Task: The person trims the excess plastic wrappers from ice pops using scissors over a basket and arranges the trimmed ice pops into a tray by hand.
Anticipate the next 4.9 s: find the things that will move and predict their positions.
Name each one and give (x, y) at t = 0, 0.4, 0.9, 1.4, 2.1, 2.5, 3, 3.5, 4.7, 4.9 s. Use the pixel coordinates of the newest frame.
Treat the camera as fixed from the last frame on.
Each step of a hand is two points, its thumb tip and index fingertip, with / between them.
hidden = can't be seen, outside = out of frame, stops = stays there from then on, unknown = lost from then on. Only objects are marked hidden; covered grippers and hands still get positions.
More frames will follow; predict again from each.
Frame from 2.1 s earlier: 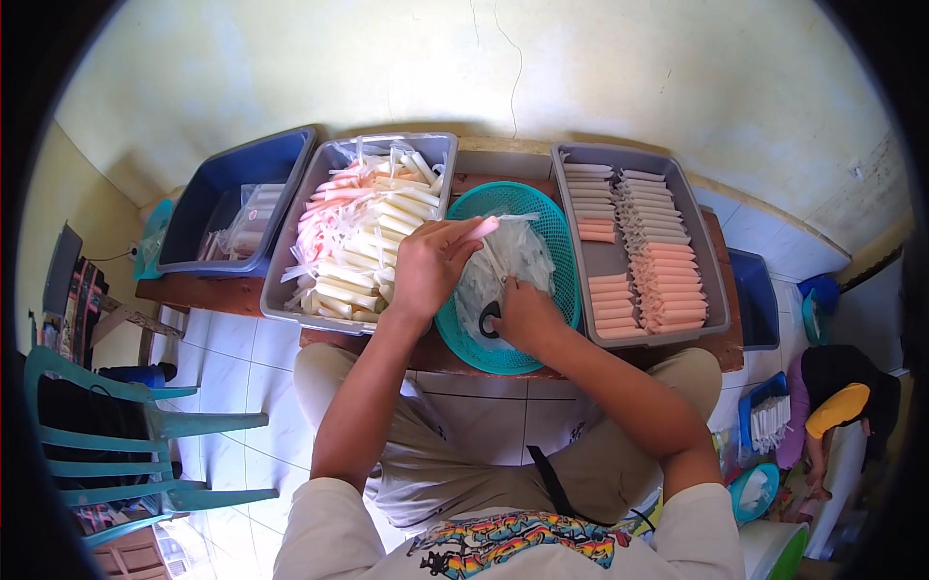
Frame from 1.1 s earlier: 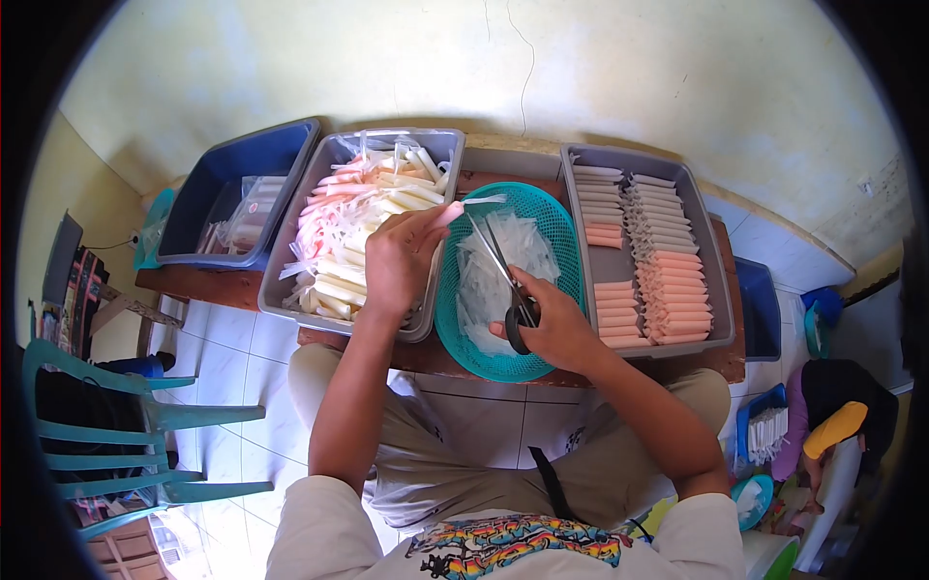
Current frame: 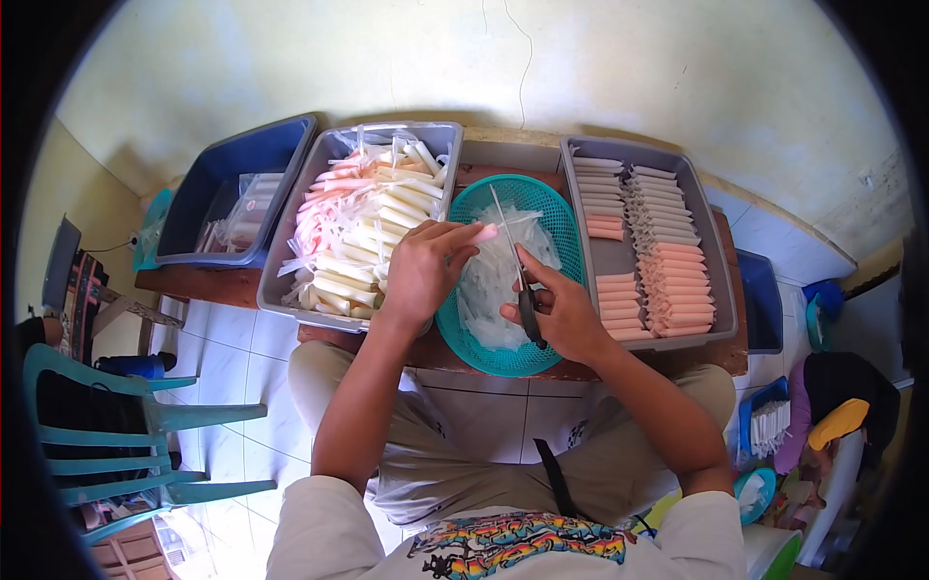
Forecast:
pink ice pop: (476, 236) (479, 237) (478, 238) (484, 233) (485, 240) (499, 232) (613, 241) (680, 268) (684, 328) (683, 329)
left hand: (474, 251)/(488, 226) (477, 253)/(491, 229) (471, 253)/(490, 231) (479, 247)/(487, 218) (486, 253)/(488, 227) (504, 253)/(499, 211) (620, 254)/(615, 230) (681, 267)/(668, 245) (667, 327)/(673, 321) (667, 327)/(671, 323)
right hand: (499, 313)/(518, 246) (497, 309)/(519, 252) (502, 307)/(522, 250) (497, 308)/(520, 249) (508, 316)/(514, 264) (522, 294)/(522, 249) (626, 264)/(626, 245) (700, 280)/(700, 269) (713, 315)/(706, 319) (713, 316)/(706, 322)

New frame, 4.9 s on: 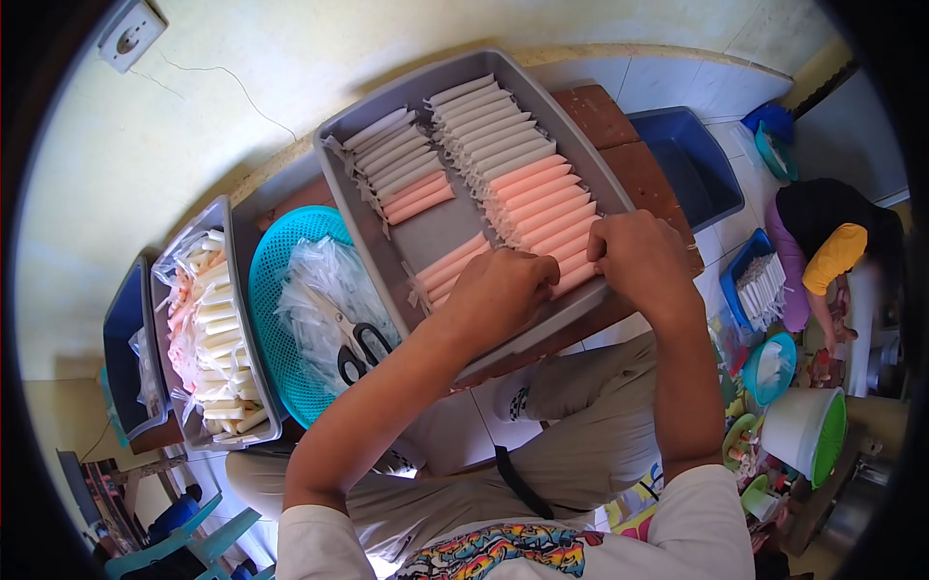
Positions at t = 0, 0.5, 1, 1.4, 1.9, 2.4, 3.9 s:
pink ice pop: (575, 275) (575, 275) (572, 271) (565, 277) (564, 277) hidden (599, 243)
pink ice pop: (449, 258) (449, 258) (449, 258) (449, 258) (449, 258) hidden (469, 250)
left hand: (542, 292)/(546, 283) (542, 298)/(550, 287) (537, 293)/(538, 269) (534, 290)/(515, 272) (541, 289)/(505, 284) (489, 262)/(471, 257) (440, 259)/(441, 249)
right hand: (607, 248)/(601, 258) (608, 249)/(605, 251) (605, 254)/(605, 249) (591, 267)/(602, 253) (582, 269)/(595, 256) (531, 252)/(534, 229) (496, 241)/(486, 232)

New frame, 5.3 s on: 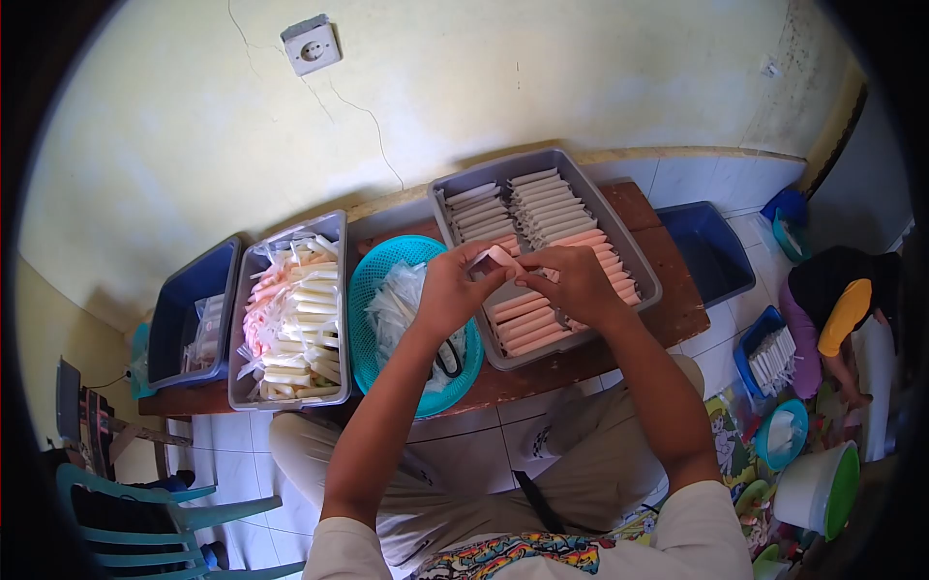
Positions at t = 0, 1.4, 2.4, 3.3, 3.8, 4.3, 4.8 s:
black-handled scissors: (440, 345) (440, 345) (440, 345) (416, 331) (417, 322) (397, 327) (396, 323)
pink ice pop: (504, 260) (389, 298) (372, 301) (357, 300) (339, 297) (335, 295) (349, 300)
left hand: (509, 274)/(502, 261) (391, 316)/(387, 294) (372, 317)/(367, 293) (358, 314)/(350, 292) (341, 310)/(332, 290) (336, 306)/(326, 289) (349, 315)/(341, 294)
right hand: (520, 279)/(516, 264) (394, 280)/(400, 276) (401, 258)/(402, 260) (421, 367)/(428, 319) (428, 362)/(422, 308) (407, 380)/(395, 313) (400, 375)/(388, 299)

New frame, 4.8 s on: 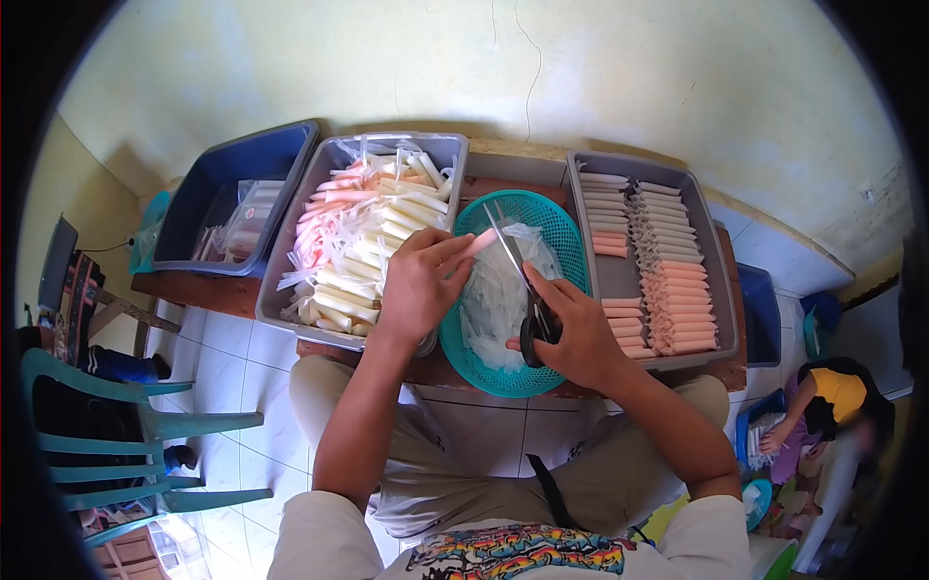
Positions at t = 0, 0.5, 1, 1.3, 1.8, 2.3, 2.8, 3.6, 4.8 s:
black-handled scissors: (528, 291) (530, 291) (527, 297) (528, 299) (521, 295) (510, 291) (506, 304) (559, 312) (559, 312)
pink ice pop: (475, 245) (480, 250) (475, 256) (474, 256) (475, 245) (483, 244) (500, 252) (628, 267) (682, 260)
left hand: (467, 261)/(468, 235) (473, 267)/(477, 241) (467, 267)/(487, 243) (465, 267)/(475, 245) (467, 260)/(477, 225) (473, 264)/(479, 223) (491, 274)/(498, 227) (624, 278)/(619, 241) (662, 269)/(665, 253)
right hand: (510, 350)/(526, 262) (510, 347)/(527, 263) (510, 351)/(526, 277) (509, 348)/(527, 275) (496, 338)/(525, 276) (508, 332)/(520, 284) (504, 342)/(520, 285) (636, 292)/(641, 280) (703, 258)/(697, 258)

